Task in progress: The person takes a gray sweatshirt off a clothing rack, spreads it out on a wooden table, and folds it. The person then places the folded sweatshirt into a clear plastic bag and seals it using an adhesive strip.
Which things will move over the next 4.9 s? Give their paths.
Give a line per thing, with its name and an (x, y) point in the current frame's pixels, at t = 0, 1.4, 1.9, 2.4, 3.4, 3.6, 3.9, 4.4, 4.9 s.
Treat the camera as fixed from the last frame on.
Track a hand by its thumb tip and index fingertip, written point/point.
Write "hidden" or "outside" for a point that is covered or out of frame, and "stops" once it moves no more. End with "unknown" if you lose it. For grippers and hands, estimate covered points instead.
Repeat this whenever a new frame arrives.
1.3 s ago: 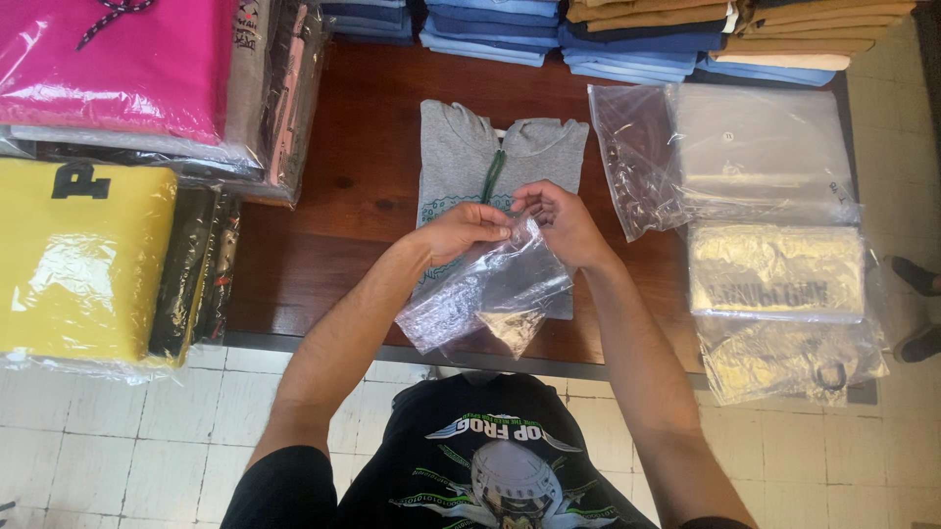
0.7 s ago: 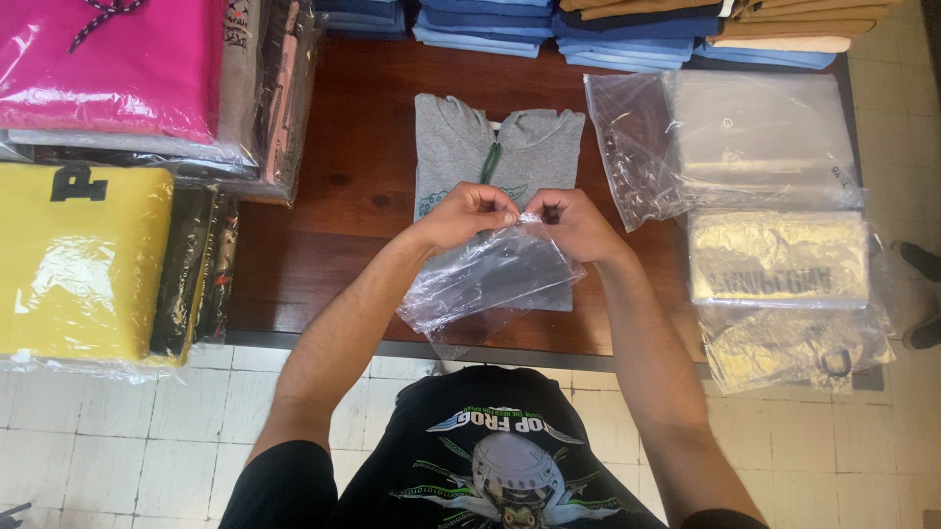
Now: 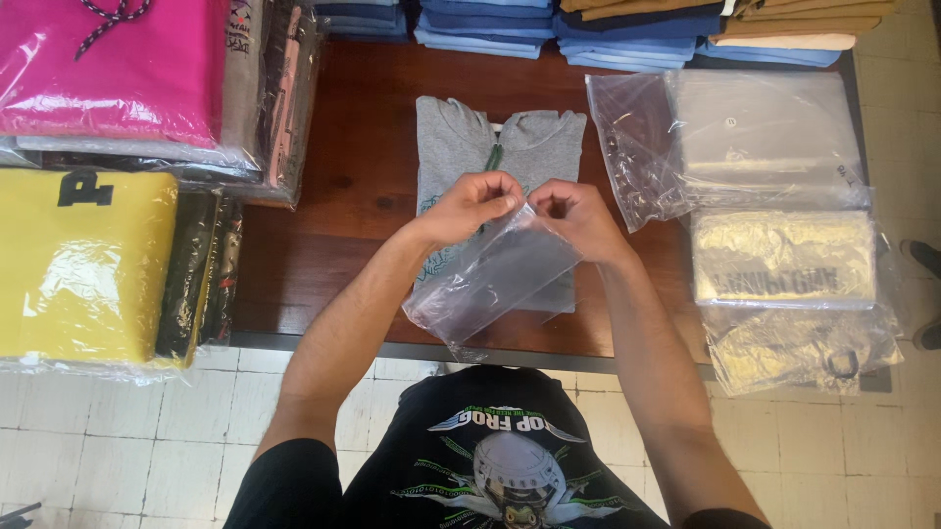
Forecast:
clear plastic bag: (493, 279) (502, 249) (478, 266) (500, 274) (521, 291) (527, 301) (526, 295) (520, 296) (539, 248)
left hand: (516, 205)/(525, 199) (468, 159)/(471, 160) (470, 156)/(475, 155) (459, 230)/(480, 197) (487, 230)/(493, 233) (496, 242)/(500, 249) (492, 234)/(493, 245) (498, 232)/(499, 244) (453, 208)/(471, 212)
right hand: (521, 224)/(527, 205) (572, 214)/(573, 203) (514, 251)/(517, 177) (510, 243)/(508, 219) (530, 268)/(523, 230) (532, 266)/(530, 232) (536, 268)/(545, 244) (551, 261)/(552, 247) (593, 237)/(590, 223)

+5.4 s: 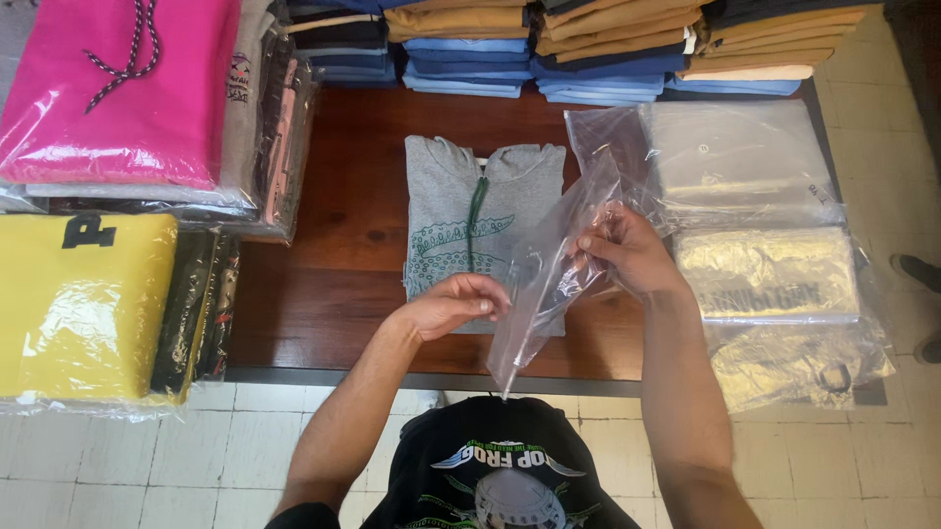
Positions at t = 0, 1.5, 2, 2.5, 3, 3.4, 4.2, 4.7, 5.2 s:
clear plastic bag: (550, 270) (516, 307) (504, 279) (490, 296) (489, 324) (471, 361) (484, 286) (484, 237) (488, 227)
left hand: (491, 305)/(504, 294) (442, 233)/(443, 218) (438, 219)/(458, 194) (409, 225)/(404, 206) (422, 236)/(421, 235) (420, 279)/(416, 278) (408, 185)/(412, 182) (414, 131)/(418, 127) (415, 124)/(421, 119)
right hand: (579, 242)/(586, 229) (591, 278)/(591, 239) (634, 253)/(607, 196) (591, 234)/(595, 220) (610, 278)/(606, 280) (555, 303)/(558, 300) (571, 200)/(570, 196) (571, 143)/(570, 135) (568, 135)/(568, 130)

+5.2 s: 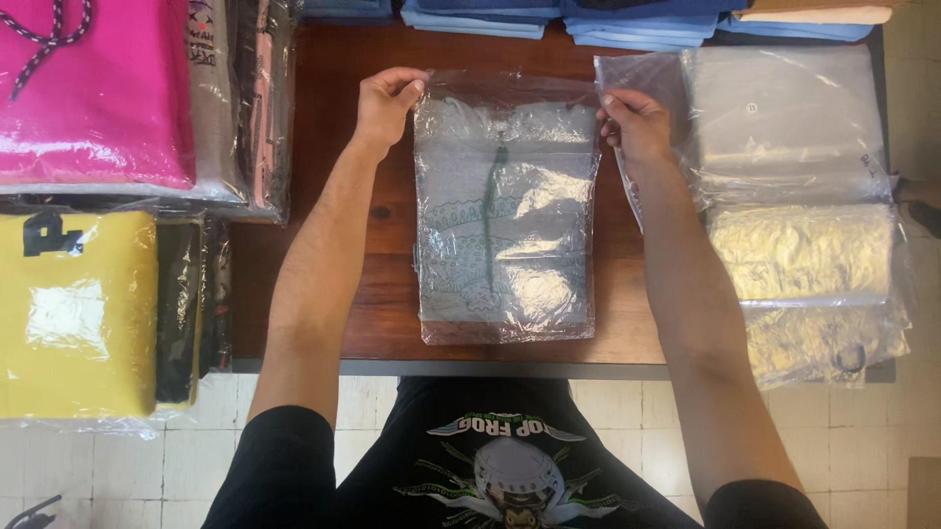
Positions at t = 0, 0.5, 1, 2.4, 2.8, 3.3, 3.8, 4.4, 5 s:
clear plastic bag: (506, 207) (503, 209) (503, 253) (503, 385) (502, 401) (504, 435) (502, 423) stops
gray hooded sweatshirt: (504, 212) (504, 212) (504, 212) (504, 212) (495, 264) (492, 304) (489, 300) (490, 305) (490, 325)
left hand: (421, 84)/(428, 77) (420, 84)/(427, 78) (421, 177)/(424, 174) (425, 314)/(424, 315) (417, 345)/(422, 345) (420, 394)/(425, 395) (413, 376)/(421, 386) (414, 388)/(420, 391) (416, 380)/(423, 392)
right hand: (603, 99)/(603, 93) (597, 103)/(596, 96) (639, 221)/(640, 207) (582, 321)/(581, 320) (584, 352)/(582, 349) (588, 391)/(586, 391) (595, 389)/(585, 391) (598, 387)/(588, 385) (581, 385)/(573, 386)

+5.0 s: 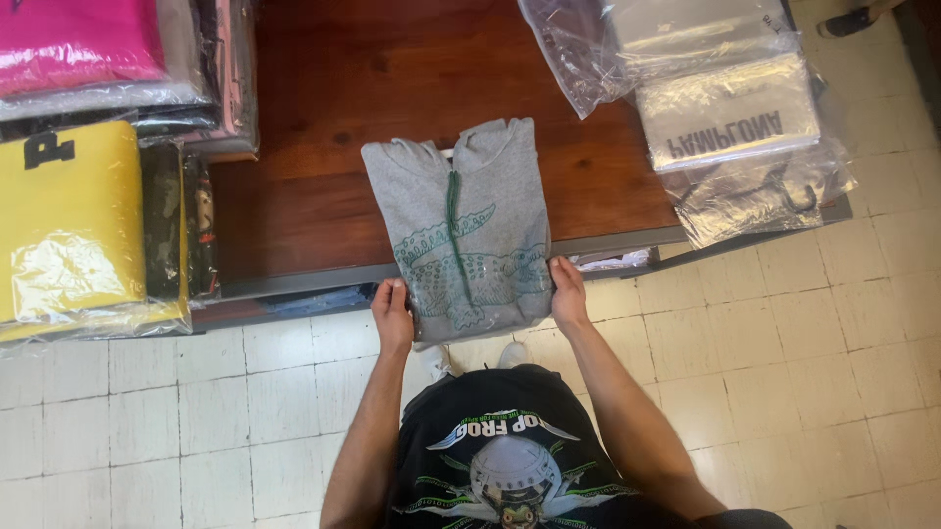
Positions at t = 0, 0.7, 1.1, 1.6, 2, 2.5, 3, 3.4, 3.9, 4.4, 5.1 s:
clear plastic bag: (479, 312) (483, 318) (486, 318) (480, 331) (479, 327) (484, 318) (482, 303) (469, 258) (454, 167) (495, 71) (443, 77)
gray hooded sweatshirt: (463, 235) (461, 243) (463, 249) (467, 270) (466, 268) (472, 261) (472, 255) (471, 215) (465, 156) (492, 106) (445, 86)
left hand: (397, 280)/(404, 289) (399, 286)/(395, 284) (404, 287)/(395, 284) (399, 287)/(398, 277) (390, 280)/(398, 277) (393, 265)/(395, 264) (389, 235)/(383, 233) (348, 214)/(376, 223) (314, 95)/(348, 121) outside (427, 179)/(415, 137)
right hand: (552, 260)/(545, 265) (557, 265)/(550, 264) (567, 268)/(555, 272) (559, 271)/(550, 274) (560, 265)/(553, 262) (561, 241)/(562, 242) (558, 221)/(561, 221) (580, 182)/(562, 178) (605, 52)/(581, 82) outside (503, 179)/(513, 121)

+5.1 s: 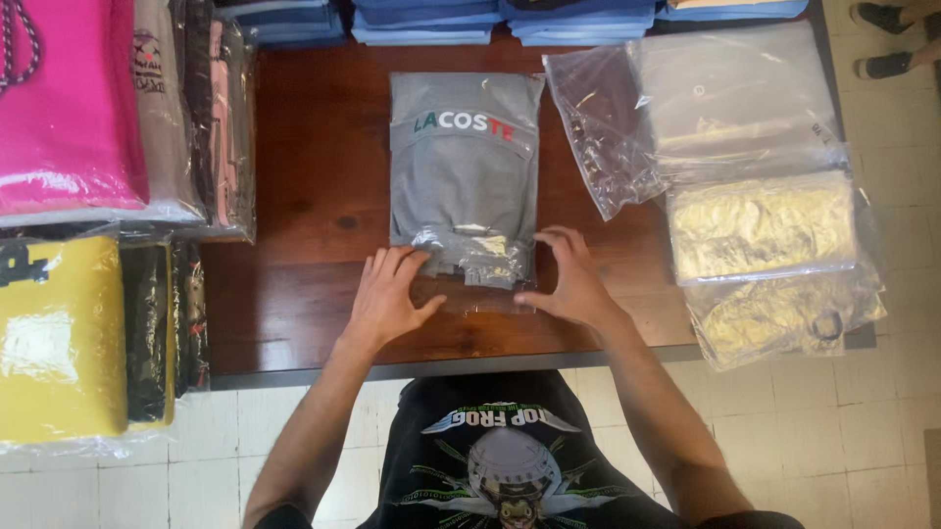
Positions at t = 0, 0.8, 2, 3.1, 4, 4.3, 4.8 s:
clear plastic bag: (463, 188) (462, 193) (459, 177) (460, 172) (458, 158) stops
gray hooded sweatshirt: (463, 179) (462, 183) (458, 166) (460, 164) (457, 153) stops
left hand: (437, 298)/(427, 257) (412, 286)/(426, 244) (443, 280)/(462, 255) (487, 261)/(520, 241) (418, 284)/(430, 260) (405, 285)/(424, 266) (393, 287)/(419, 266)
right hand: (519, 301)/(536, 238) (528, 286)/(514, 247) (496, 272)/(483, 237) (486, 299)/(494, 267) (539, 267)/(530, 251) (548, 268)/(529, 248) (561, 276)/(540, 253)

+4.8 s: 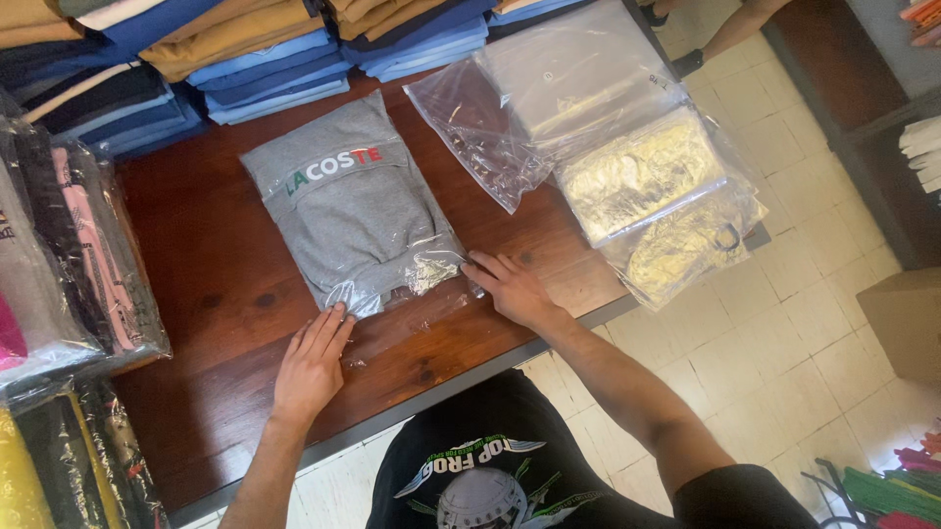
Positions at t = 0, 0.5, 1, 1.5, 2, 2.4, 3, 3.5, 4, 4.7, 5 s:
clear plastic bag: (360, 206) (355, 208) (352, 211) (357, 217) stops
gray hooded sweatshirt: (356, 200) (352, 203) (351, 209) (357, 217) stops
left hand: (334, 349)/(352, 319) (364, 341)/(373, 315) (351, 342)/(355, 328) (337, 322)/(341, 324) (340, 319)/(338, 321) (336, 324)/(337, 322) (326, 328)/(326, 324) (349, 321)/(341, 311) (407, 307)/(400, 287) (394, 298)/(396, 296) (394, 295)/(391, 293)
right hand: (490, 279)/(463, 266) (466, 281)/(449, 275) (467, 279)/(464, 277) (464, 260)/(470, 267) (460, 262)/(471, 264) (470, 272)/(470, 262) (472, 262)/(471, 260) (475, 265)/(476, 263) (477, 265)/(477, 263) (428, 290)/(429, 285) (420, 285)/(425, 280)

